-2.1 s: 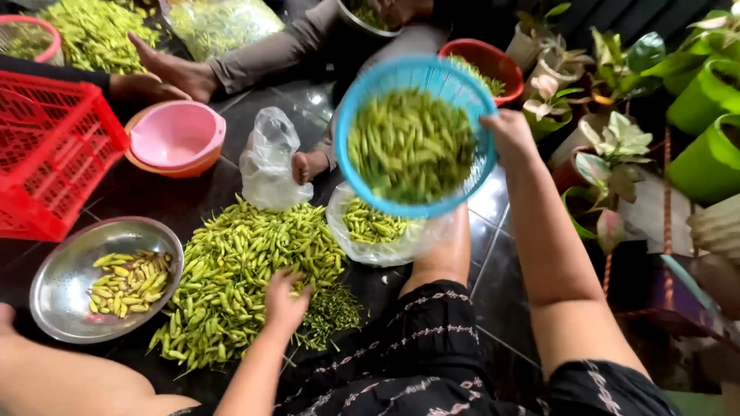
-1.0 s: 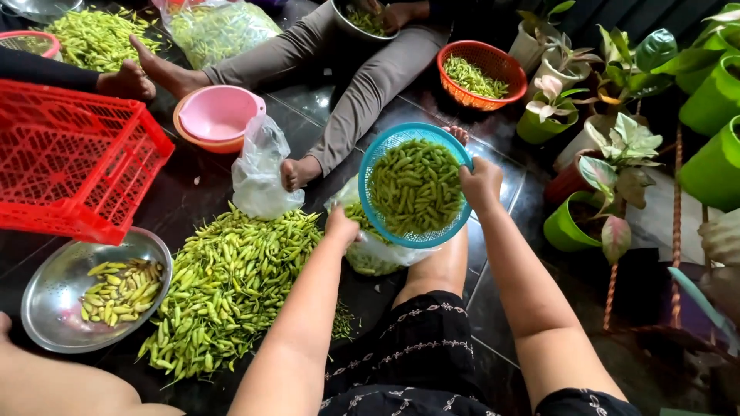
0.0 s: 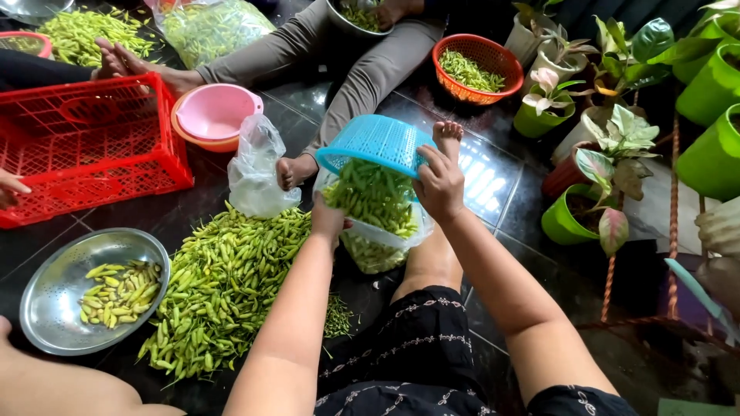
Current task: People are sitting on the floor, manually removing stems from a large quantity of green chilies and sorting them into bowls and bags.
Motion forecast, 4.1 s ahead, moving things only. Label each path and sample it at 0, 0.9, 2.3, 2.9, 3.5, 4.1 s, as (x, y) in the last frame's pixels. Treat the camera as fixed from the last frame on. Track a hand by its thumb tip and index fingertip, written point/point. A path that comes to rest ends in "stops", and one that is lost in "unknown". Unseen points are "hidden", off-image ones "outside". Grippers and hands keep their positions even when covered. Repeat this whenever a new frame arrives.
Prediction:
blue plastic colander: (377, 148) (381, 73) (299, 70) stops
clear plastic bag of green chilies: (375, 229) (378, 206) (389, 188) (385, 191) (387, 200) (386, 201)
left hand: (340, 212)/(318, 194) (348, 214)/(328, 195) (340, 191)/(343, 188) (346, 217)/(344, 200) (335, 224)/(322, 197) (299, 252)/(293, 229)
right hand: (415, 167)/(421, 173) (429, 108)/(434, 114) (458, 123)/(459, 116) (455, 122)/(456, 120) (393, 224)/(397, 222) (406, 191)/(399, 193)

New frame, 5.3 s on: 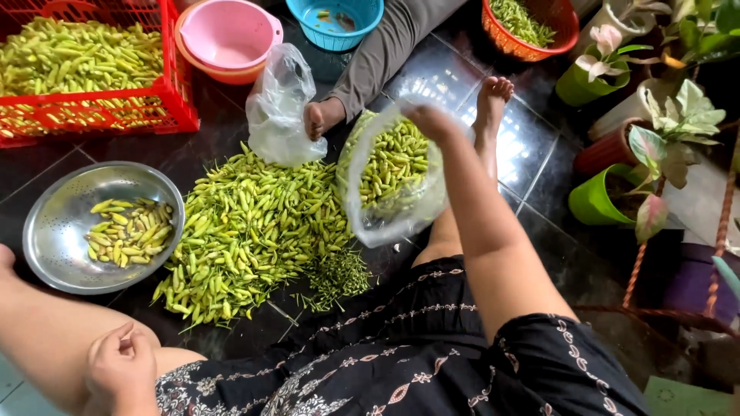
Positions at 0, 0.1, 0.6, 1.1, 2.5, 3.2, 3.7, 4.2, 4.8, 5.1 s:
clear plastic bag of green chilies: (393, 171) (393, 169) (402, 175) (401, 173) (402, 176) (398, 171) (422, 136) (400, 169) (414, 167) (414, 167)
left hand: (133, 335)/(129, 327) (133, 336)/(130, 329) (139, 334)/(137, 329) (141, 334)/(140, 330) (146, 328)/(145, 327) (141, 324)/(140, 324) (147, 320)/(148, 320) (148, 320)/(147, 320) (195, 353)/(163, 336) (211, 360)/(203, 352)
right hand: (409, 114)/(463, 90) (401, 117)/(399, 116) (392, 154)/(392, 148) (394, 150)/(393, 151) (401, 186)/(388, 162) (373, 242)/(366, 235) (416, 133)/(419, 129) (362, 228)/(361, 221) (368, 285)/(367, 242) (359, 280)/(363, 247)

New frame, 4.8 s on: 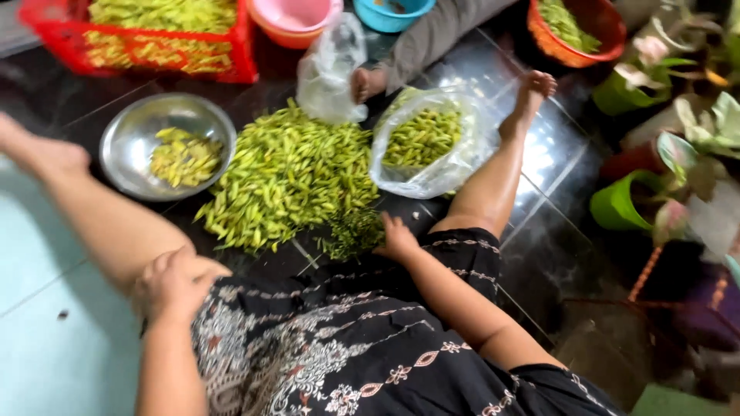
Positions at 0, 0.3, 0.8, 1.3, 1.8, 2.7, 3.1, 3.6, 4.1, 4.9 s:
clear plastic bag of green chilies: (430, 141) (430, 141) (430, 141) (442, 141) stops
left hand: (215, 272)/(190, 253) (226, 283)/(221, 276) (319, 303)/(311, 291) (309, 289)/(301, 278) (307, 284)/(298, 274) (312, 285)/(304, 273) (312, 286)/(304, 275) (320, 273)/(314, 270) (330, 270)/(327, 262) (336, 258)/(335, 258)
right hand: (377, 255)/(383, 215) (369, 248)/(379, 219) (378, 239)/(383, 221) (407, 182)/(425, 166) (381, 188)/(382, 153) (444, 175)/(445, 159) (415, 221)/(420, 213) (369, 210)/(372, 207) (361, 204)/(364, 199) (337, 254)/(340, 254)

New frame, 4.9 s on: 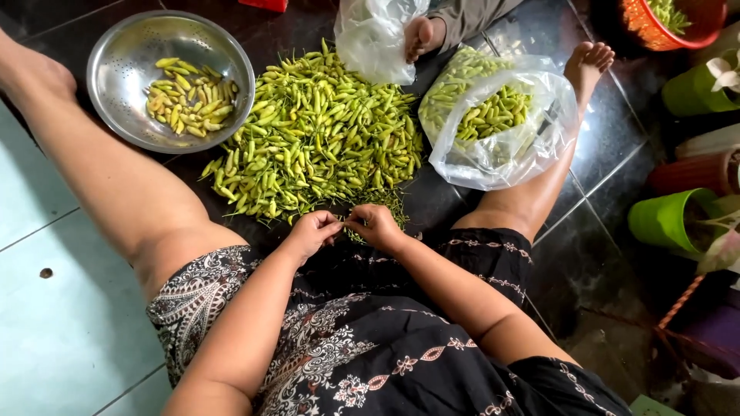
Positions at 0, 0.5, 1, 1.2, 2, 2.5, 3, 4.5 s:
small green chili: hidden hidden hidden hidden (341, 219) (340, 225) (328, 240) hidden
right hand: (345, 225)/(349, 225) (345, 212)/(355, 221) (378, 184)/(387, 195) (372, 174)/(384, 175) (345, 221)/(347, 217) (360, 216)/(366, 217) (376, 193)/(379, 191) (342, 217)/(345, 214)

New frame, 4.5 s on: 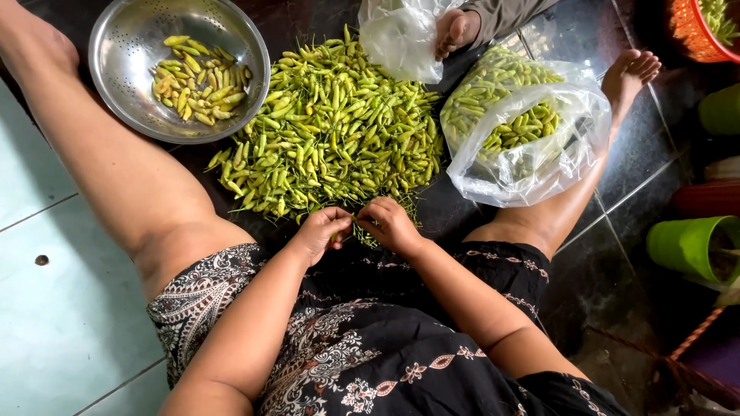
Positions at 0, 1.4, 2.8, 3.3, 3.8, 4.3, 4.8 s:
handful of green chilies: (338, 236) (343, 231) (348, 222) (297, 202) (231, 198) (255, 200) hidden
left hand: (350, 220)/(350, 218) (352, 222)/(348, 225) (360, 216)/(357, 220) (298, 187)/(302, 183) (207, 180)/(225, 179) (240, 179)/(251, 182) (337, 204)/(338, 212)
right hand: (357, 218)/(360, 216) (353, 218)/(361, 229) (363, 215)/(368, 224) (378, 208)/(380, 205) (262, 223)/(264, 217) (354, 139)/(353, 129) (373, 182)/(370, 181)

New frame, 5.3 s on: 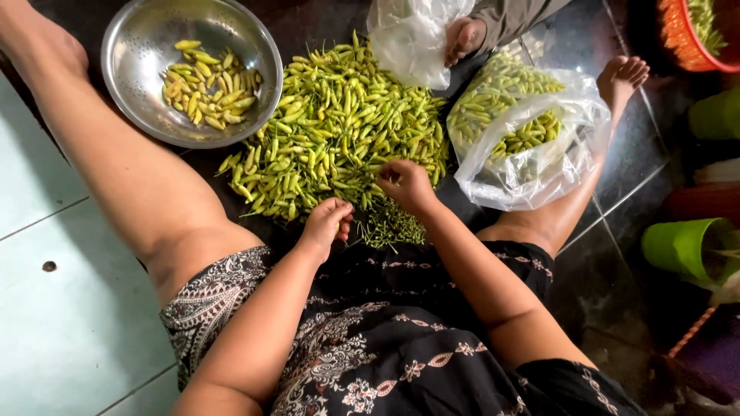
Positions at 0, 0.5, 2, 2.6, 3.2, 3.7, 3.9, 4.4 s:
small green chili: (375, 171) (372, 219) hidden hidden hidden hidden hidden hidden
left hand: (350, 204)/(351, 210) (373, 224)/(371, 223) (350, 214)/(353, 219) (344, 213)/(340, 215) (350, 220)/(352, 214) (346, 205)/(349, 205) (346, 213)/(349, 213) (355, 219)/(353, 214)
right hand: (377, 178)/(379, 176) (377, 216)/(379, 219) (362, 208)/(372, 201) (373, 195)/(377, 190) (358, 188)/(362, 184) (355, 204)/(358, 203) (358, 189)/(364, 190) (349, 207)/(357, 198)

